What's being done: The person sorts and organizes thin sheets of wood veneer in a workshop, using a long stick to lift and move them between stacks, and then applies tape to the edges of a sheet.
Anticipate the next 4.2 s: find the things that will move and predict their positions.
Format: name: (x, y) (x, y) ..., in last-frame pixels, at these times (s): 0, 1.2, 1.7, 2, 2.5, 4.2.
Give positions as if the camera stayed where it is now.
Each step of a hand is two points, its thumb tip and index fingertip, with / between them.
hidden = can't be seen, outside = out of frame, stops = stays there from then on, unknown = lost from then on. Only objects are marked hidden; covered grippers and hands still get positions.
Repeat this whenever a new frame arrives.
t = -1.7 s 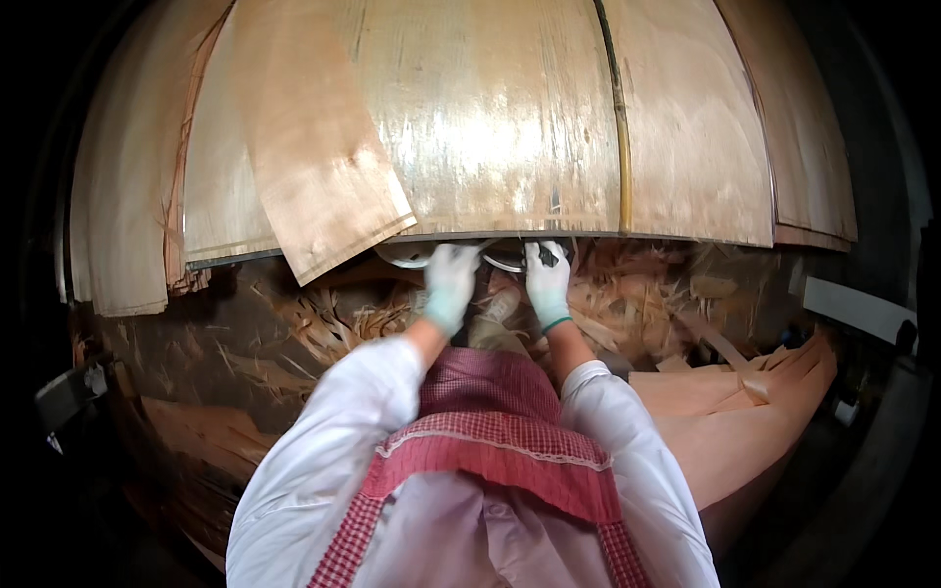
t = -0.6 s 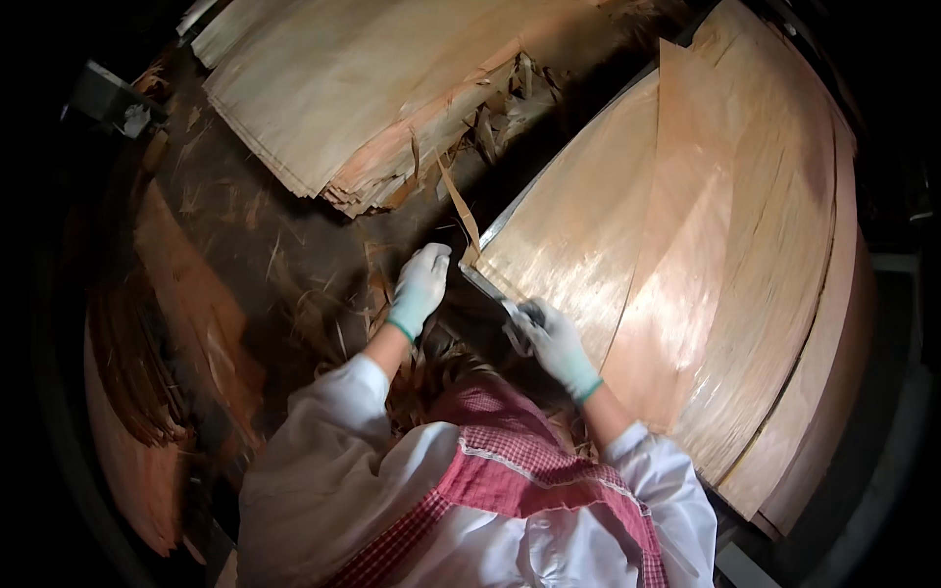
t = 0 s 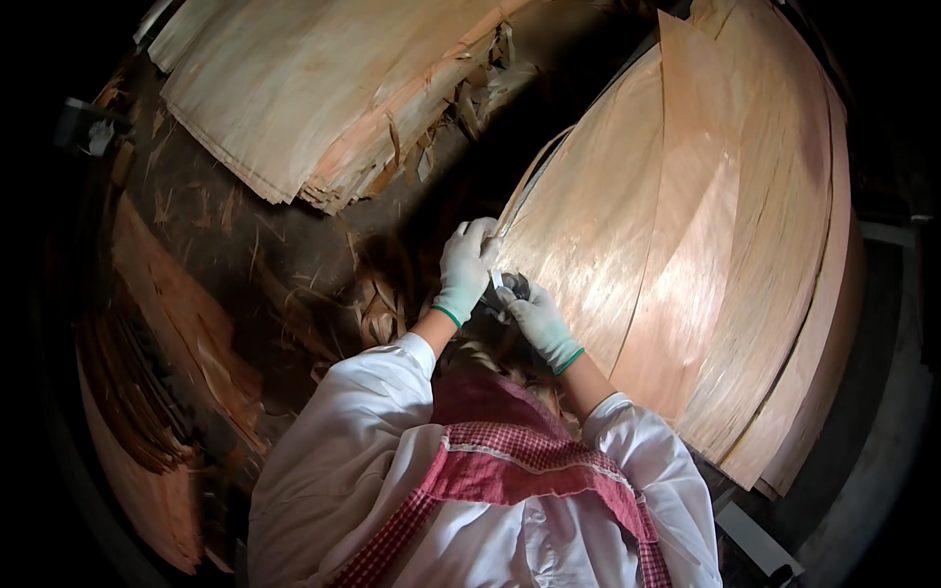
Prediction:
small dark utility knife: (516, 287) (555, 229) (556, 206) (542, 196) (560, 216) (586, 300)
short white paper tape strip: (498, 285) (531, 264) (531, 266) (535, 271) (541, 285) hidden
left hand: (498, 240)/(493, 224) (507, 253)/(510, 225) (510, 253)/(507, 224) (493, 236)/(481, 202) (522, 230)/(534, 204) (561, 300)/(575, 272)
right hand: (500, 291)/(493, 286) (530, 196)/(531, 199) (533, 207)/(538, 212) (526, 206)/(544, 216) (543, 225)/(553, 230) (569, 292)/(569, 299)

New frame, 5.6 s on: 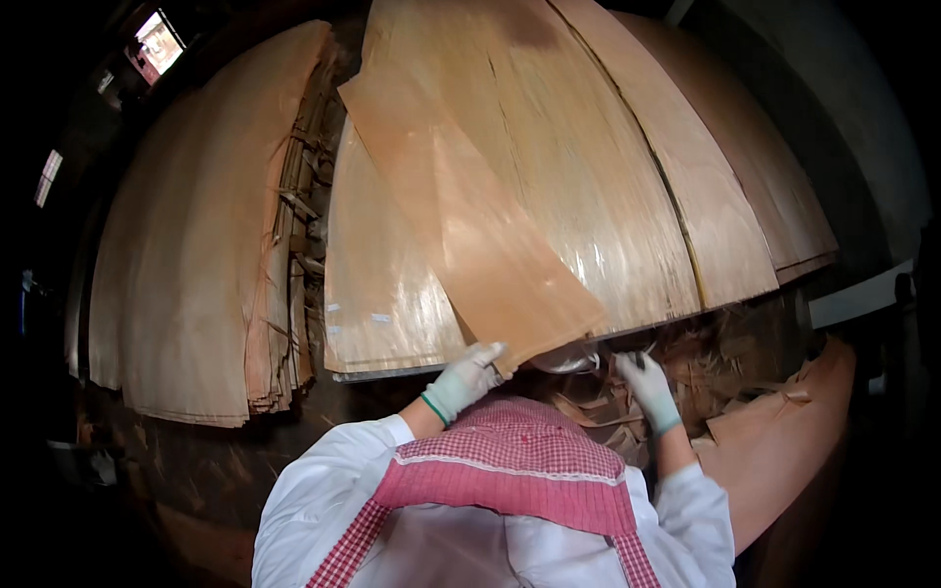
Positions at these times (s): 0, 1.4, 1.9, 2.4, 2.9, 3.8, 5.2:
small dark utility knife: (638, 360) (627, 330) (626, 329) (625, 312) (627, 315) hidden (215, 235)
long pinkish veneer strip: (468, 235) (522, 196) (543, 200) (538, 203) (536, 216) (570, 158) (570, 158)
large pale veneer sheet: (198, 235) (198, 235) (198, 235) (198, 235) (198, 235) (198, 235) (160, 293)
left hand: (495, 346)/(509, 344) (518, 245)/(515, 240) (518, 236)/(509, 232) (510, 226)/(498, 220) (510, 235)/(499, 225) (340, 396)/(330, 380) (196, 430)/(199, 425)
right hand: (616, 366)/(620, 366) (615, 326)/(621, 323) (613, 324)/(621, 321) (615, 310)/(622, 311) (617, 315)/(622, 316) (256, 491)/(245, 486) (209, 223)/(218, 230)

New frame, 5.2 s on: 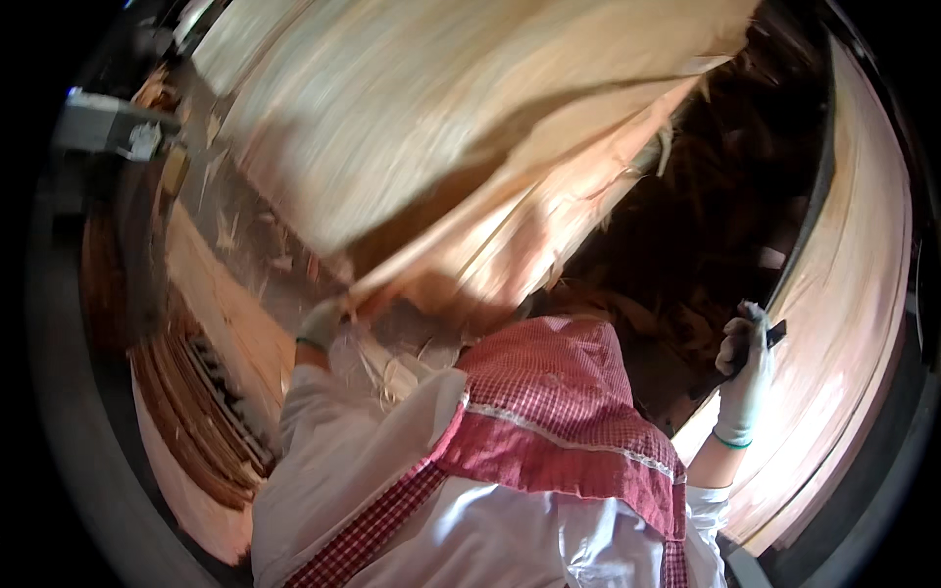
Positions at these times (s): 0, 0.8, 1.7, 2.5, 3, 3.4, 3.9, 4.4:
small dark utility knife: (756, 347) (820, 390) (822, 377) (836, 378) (865, 270) (837, 330) (795, 409) (668, 545)
long pinkish veneer strip: (807, 370) (807, 370) (800, 379) (796, 374) (723, 375) stops
large pale veneer sheet: (441, 110) (882, 127) stops
left hand: (338, 310)/(343, 299) (859, 207)/(855, 201) (903, 305)/(899, 302) (868, 273)/(869, 273) (863, 262)/(868, 269) (851, 317)/(858, 321) (816, 386)/(822, 395) (806, 402)/(808, 407)
right hand: (763, 316)/(743, 303) (823, 385)/(816, 384) (822, 365)/(819, 373) (838, 371)/(832, 378) (862, 275)/(859, 279) (837, 332)/(832, 339) (793, 412)/(787, 416) (679, 535)/(673, 539)

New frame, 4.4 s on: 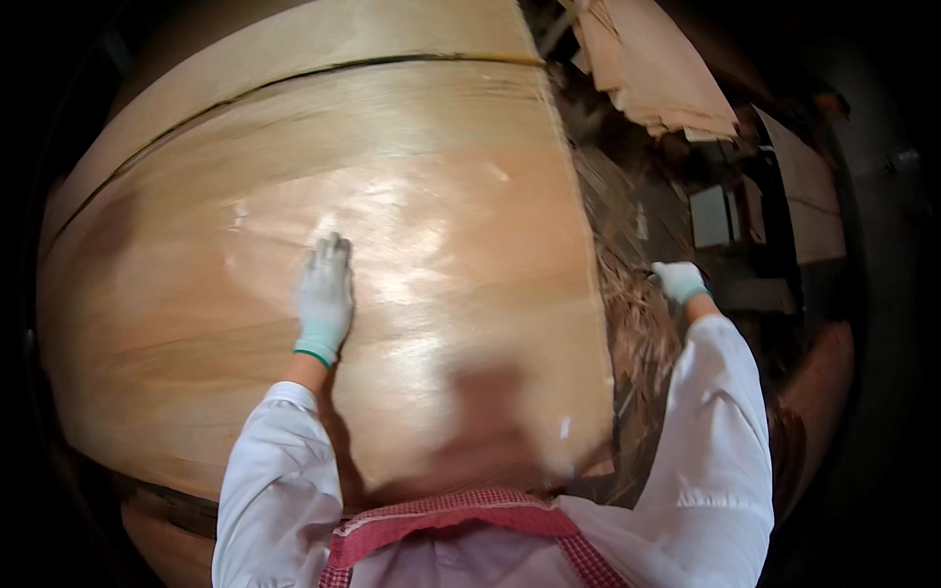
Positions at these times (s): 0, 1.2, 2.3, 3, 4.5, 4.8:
small dark utility knife: (654, 272) (135, 280) (344, 178) (449, 175) (345, 173) (153, 35)
left hand: (344, 273)/(340, 248) (143, 291)/(118, 272) (232, 220)/(232, 200) (233, 222)/(231, 206) (147, 485)/(141, 478) (128, 361)/(118, 337)
right hand: (635, 263)/(641, 259) (137, 278)/(144, 267) (349, 185)/(364, 180) (452, 174)/(466, 174) (344, 175)/(353, 169) unknown

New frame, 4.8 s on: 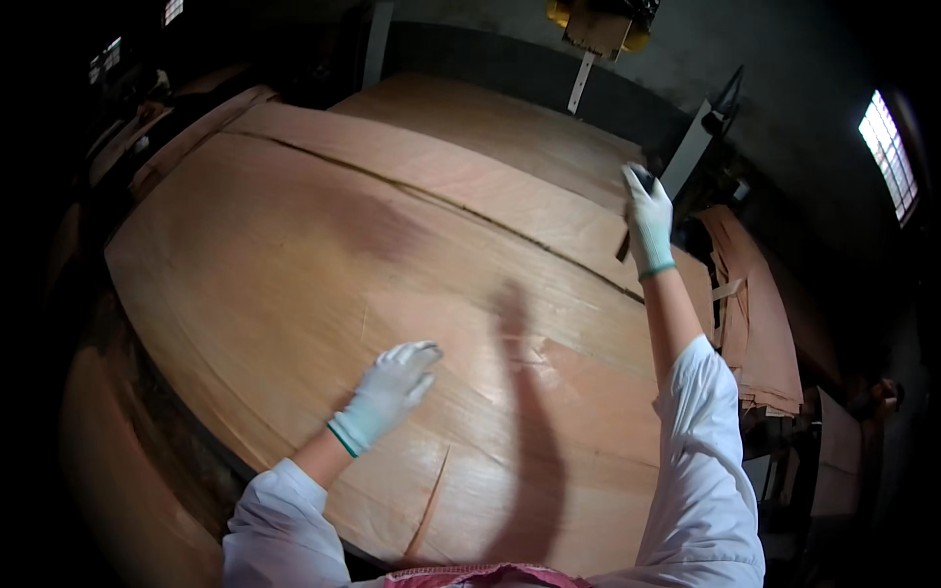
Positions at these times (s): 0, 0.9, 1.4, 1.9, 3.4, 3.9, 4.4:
small dark utility knife: (637, 206) (470, 361) (543, 503) (555, 585) (397, 358) (494, 416) (558, 443)
long white paper tape strip: (581, 82) (494, 239) (438, 329) hidden (376, 328) (473, 401) (517, 465)
left hand: (430, 379)/(437, 354) (549, 103)/(558, 118) (369, 118)/(387, 114) outside/(643, 551) (372, 309)/(374, 289) (465, 350)/(468, 319) (520, 444)/(539, 424)
right hand: (630, 175)/(630, 177) (453, 354)/(453, 365) (532, 500)/(538, 493) outside/(536, 582) (393, 359)/(396, 362) (479, 405)/(481, 413) (542, 435)/(545, 438)

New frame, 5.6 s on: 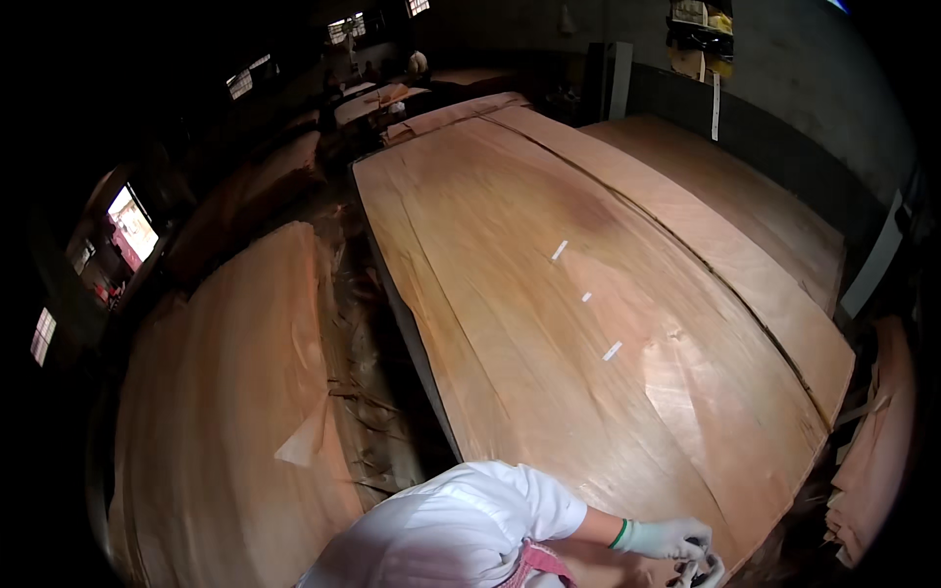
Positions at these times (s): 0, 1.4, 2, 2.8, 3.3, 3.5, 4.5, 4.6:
small dark utility knife: hidden (731, 568) (709, 473) (689, 380) (731, 401) (727, 398) (710, 542) (653, 572)
long white paper tape strip: (691, 569) hidden (704, 458) (688, 351) (724, 381) hidden hidden hidden
left hand: (699, 555)/(698, 553) (724, 556)/(741, 547) (708, 452)/(706, 453) (700, 330)/(698, 326) (713, 372)/(725, 357) (712, 391)/(725, 381) (780, 454)/(791, 451) (784, 466)/(798, 462)
right hand: (702, 562)/(707, 556) (728, 562)/(725, 568) (705, 462)/(705, 468) (683, 371)/(678, 377) (722, 385)/(718, 393) (725, 398)/(726, 406) (713, 536)/(705, 543) (658, 568)/(654, 570)

